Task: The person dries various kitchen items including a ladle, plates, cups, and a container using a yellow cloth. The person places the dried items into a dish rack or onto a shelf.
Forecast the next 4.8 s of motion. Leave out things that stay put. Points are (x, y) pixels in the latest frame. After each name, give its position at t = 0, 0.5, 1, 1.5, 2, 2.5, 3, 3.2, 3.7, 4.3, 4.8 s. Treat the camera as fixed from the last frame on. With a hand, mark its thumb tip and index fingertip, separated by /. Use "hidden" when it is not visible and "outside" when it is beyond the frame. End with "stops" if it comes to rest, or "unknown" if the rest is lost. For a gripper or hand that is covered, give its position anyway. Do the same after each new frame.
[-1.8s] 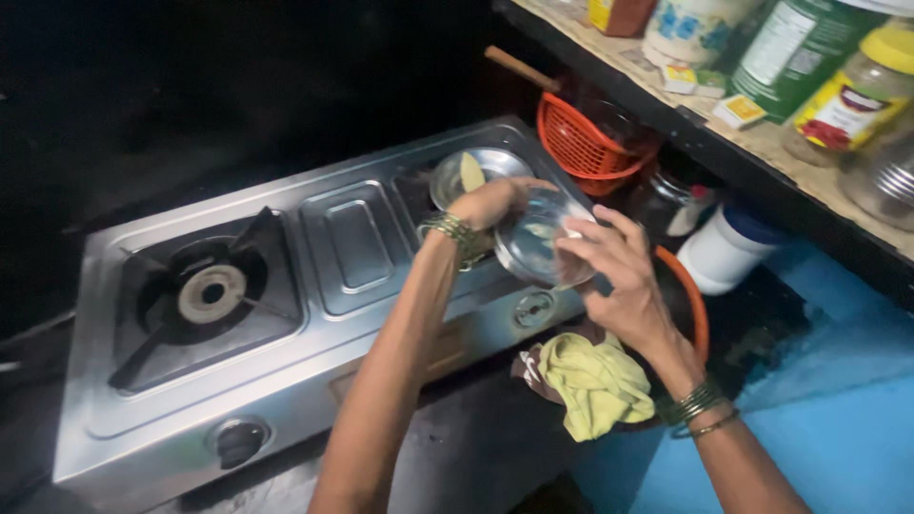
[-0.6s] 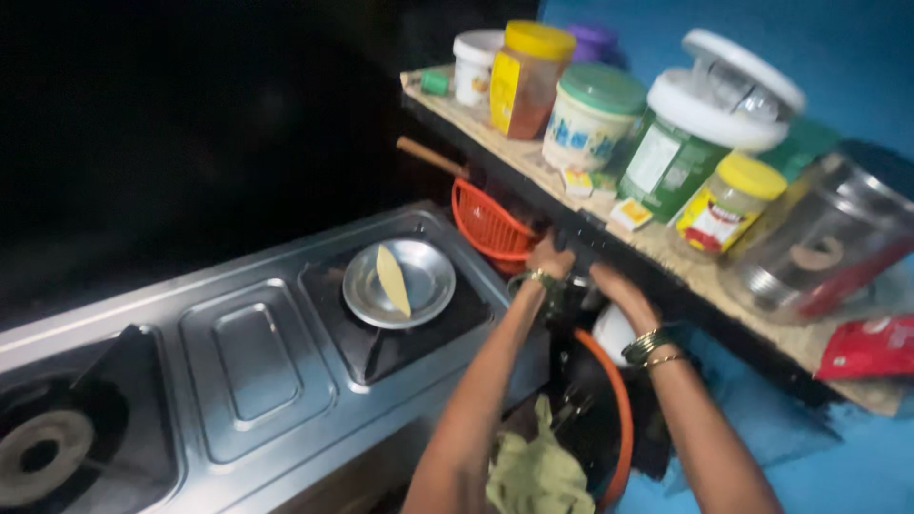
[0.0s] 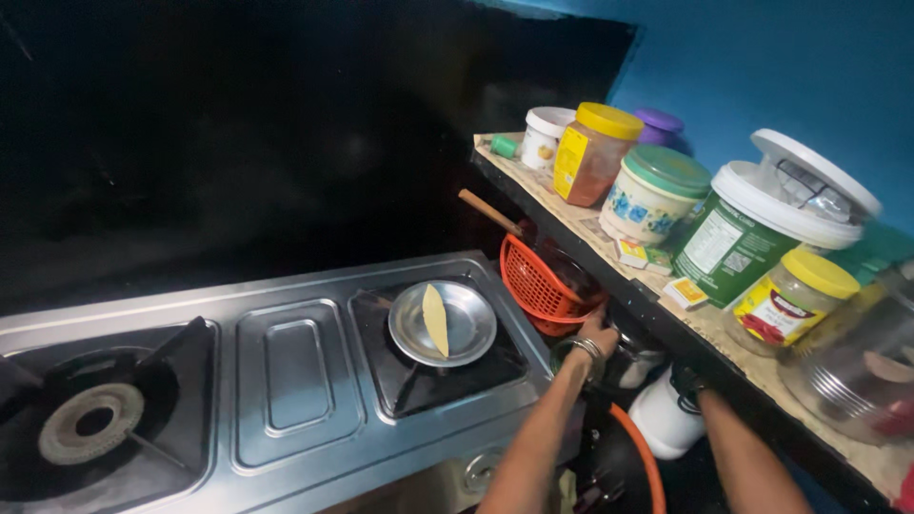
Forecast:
yellow cloth: (567, 491) (567, 491) (567, 491) (567, 491) (567, 491) (567, 491) (567, 491) outside outside hidden hidden
left hand: (622, 319)/(610, 286) (626, 326)/(612, 284) (623, 319)/(610, 299) (621, 324)/(609, 298) (623, 330)/(604, 296) (615, 350)/(610, 321) (581, 472)/(570, 446) outside/(548, 477) (564, 498)/(576, 432) outside/(825, 442) unknown
right hand: (680, 334)/(697, 325) (693, 337)/(708, 329) (698, 340)/(712, 333) (676, 337)/(687, 330) (640, 334)/(644, 322) (610, 357)/(611, 337) (568, 478)/(573, 454) outside/(547, 473) (580, 471)/(577, 459) outside unknown

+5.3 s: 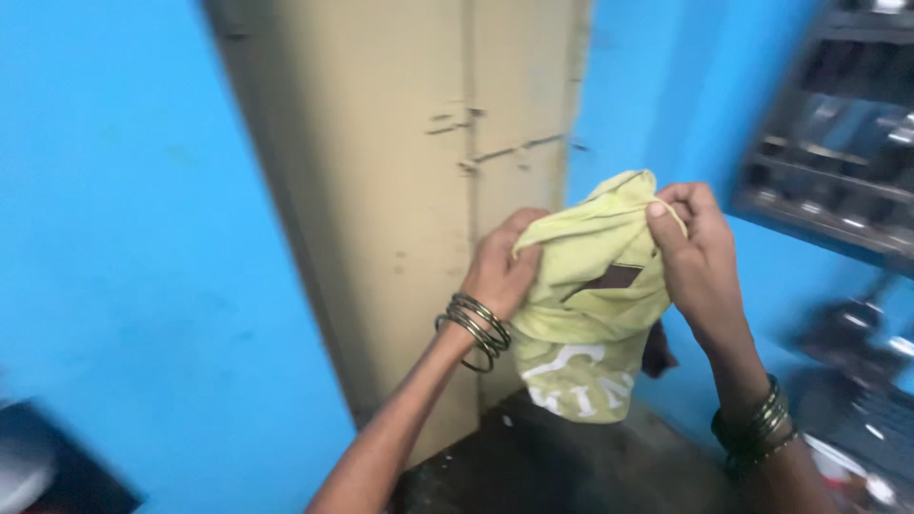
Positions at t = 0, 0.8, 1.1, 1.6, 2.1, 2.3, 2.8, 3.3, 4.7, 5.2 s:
yellow cloth: (588, 293) outside outside outside outside outside outside outside outside outside
left hand: (535, 244)/(550, 217) outside outside outside outside outside outside outside outside outside
right hand: (652, 204)/(653, 200) outside outside outside outside outside outside outside outside outside

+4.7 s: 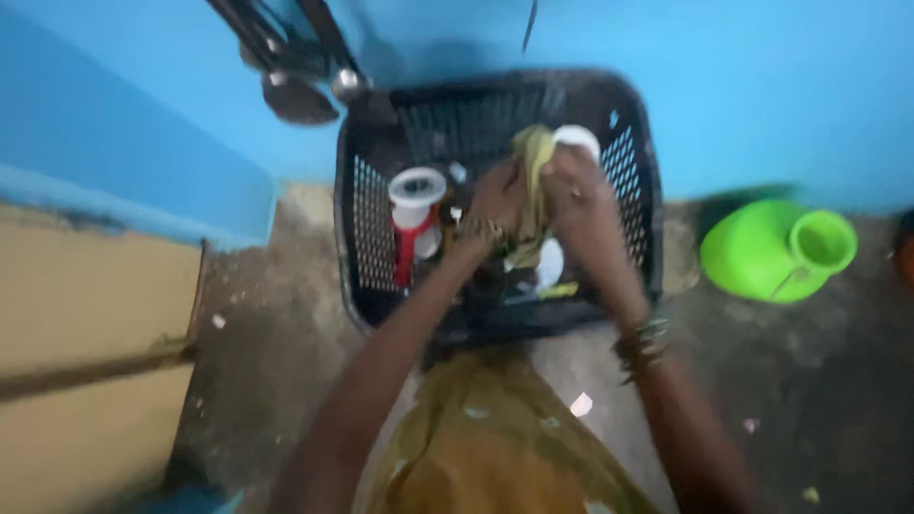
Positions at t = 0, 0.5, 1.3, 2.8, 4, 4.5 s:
yellow cloth: (531, 193) (523, 203) (587, 184) (580, 215) (515, 215) (516, 226)
small steel bowl: hidden (516, 162) (554, 176) (564, 153) (530, 151) (519, 163)
left hand: (524, 162)/(525, 162) (517, 130)/(517, 145) (510, 132)/(538, 155) (555, 191)/(558, 190) (554, 137)/(552, 119) (542, 137)/(536, 125)
right hand: (554, 166)/(543, 156) (523, 92)/(508, 125) (612, 168)/(590, 151) (639, 126)/(602, 127) (499, 218)/(515, 189) (530, 209)/(530, 192)

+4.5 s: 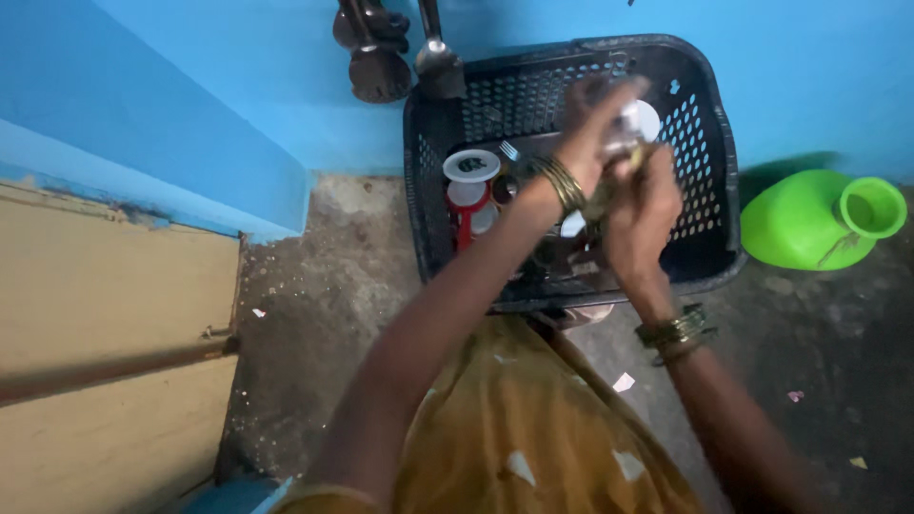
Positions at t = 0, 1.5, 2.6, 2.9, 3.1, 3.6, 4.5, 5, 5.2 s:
yellow cloth: (611, 186) (604, 174) (612, 170) (610, 181) (607, 179) (626, 165) (627, 154) (608, 189) (617, 183)
small steel bowl: (617, 121) (647, 131) (628, 126) (630, 127) (650, 127) (629, 113) (649, 123) (637, 133) (644, 136)
left hand: (640, 94)/(620, 87) (642, 91)/(636, 107) (644, 104)/(653, 111) (655, 113)/(654, 107) (658, 90)/(664, 107) (633, 68)/(641, 95) (654, 98)/(661, 119) (652, 100)/(660, 118) (657, 94)/(659, 126)
right hand: (627, 168)/(628, 151) (593, 187)/(612, 155) (597, 192)/(605, 148) (596, 197)/(605, 172) (606, 183)/(619, 156) (617, 167)/(615, 146) (600, 204)/(607, 160) (612, 203)/(618, 171) (608, 192)/(625, 160)

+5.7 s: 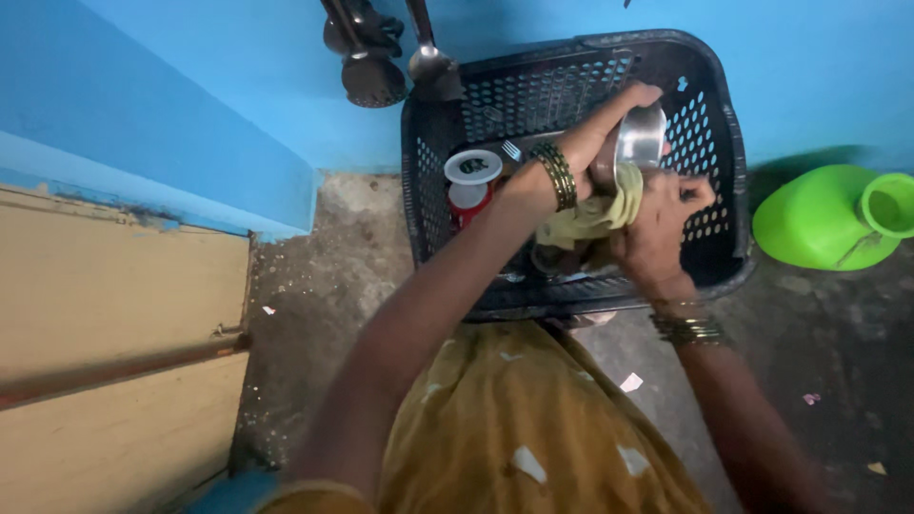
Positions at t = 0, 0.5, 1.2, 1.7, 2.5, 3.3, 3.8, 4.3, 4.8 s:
yellow cloth: (600, 211) (653, 214) (625, 203) (644, 193) (623, 140) (591, 214) (605, 210) (591, 252) (585, 220)
small steel bowl: (636, 143) (666, 149) (643, 135) (642, 133) (589, 145) (626, 130) (628, 120) (638, 125) (627, 139)
left hand: (644, 96)/(651, 125) (655, 131)/(653, 145) (647, 106)/(638, 158) (589, 96)/(610, 124) (576, 90)/(615, 109) (625, 112)/(628, 112) (631, 105)/(638, 103) (621, 90)/(636, 103) (629, 95)/(642, 128)
right hand: (612, 202)/(621, 174) (726, 115)/(700, 111) (658, 103)/(651, 103) (709, 149)/(676, 126) (659, 126)/(670, 103) (615, 170)/(605, 175) (622, 168)/(632, 137) (596, 196)/(604, 168) (605, 188)/(609, 168)

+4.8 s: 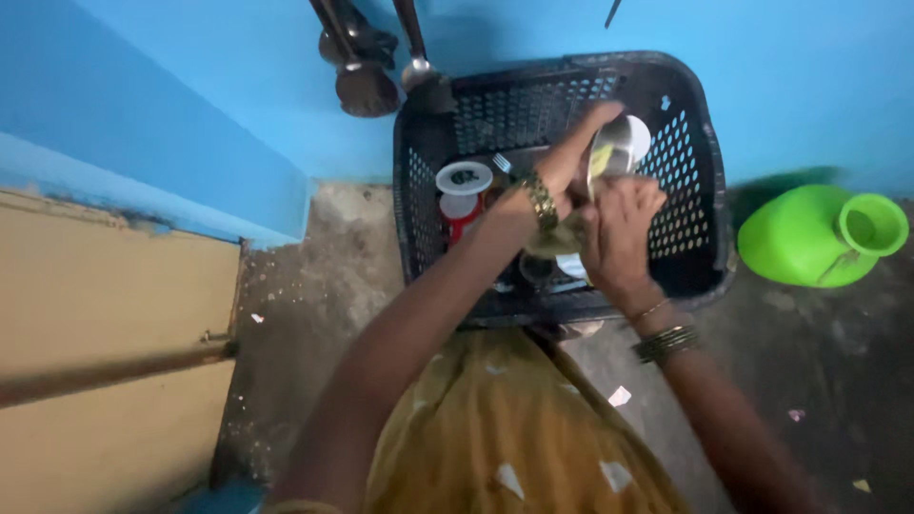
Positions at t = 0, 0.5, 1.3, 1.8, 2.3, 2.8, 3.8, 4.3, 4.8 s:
yellow cloth: (568, 228) (562, 239) (599, 242) (597, 156) (640, 244) (607, 214) (587, 217) (541, 263) (526, 250)
small steel bowl: (610, 153) (608, 153) (616, 166) (619, 173) (621, 181) (612, 143) (590, 151) (570, 164) (562, 140)
left hand: (611, 111)/(624, 143) (608, 119)/(627, 143) (612, 126)/(608, 144) (583, 128)/(599, 164) (633, 118)/(610, 170) (557, 105)/(580, 144) (572, 109)/(593, 132) (552, 128)/(577, 154) (546, 100)/(560, 114)
right hand: (587, 198)/(591, 179) (565, 222)/(588, 164) (668, 145)/(653, 168) (607, 174)/(606, 152) (653, 119)/(652, 146) (683, 142)/(657, 128) (619, 163)/(612, 174) (549, 197)/(551, 171) (561, 180)/(565, 173)

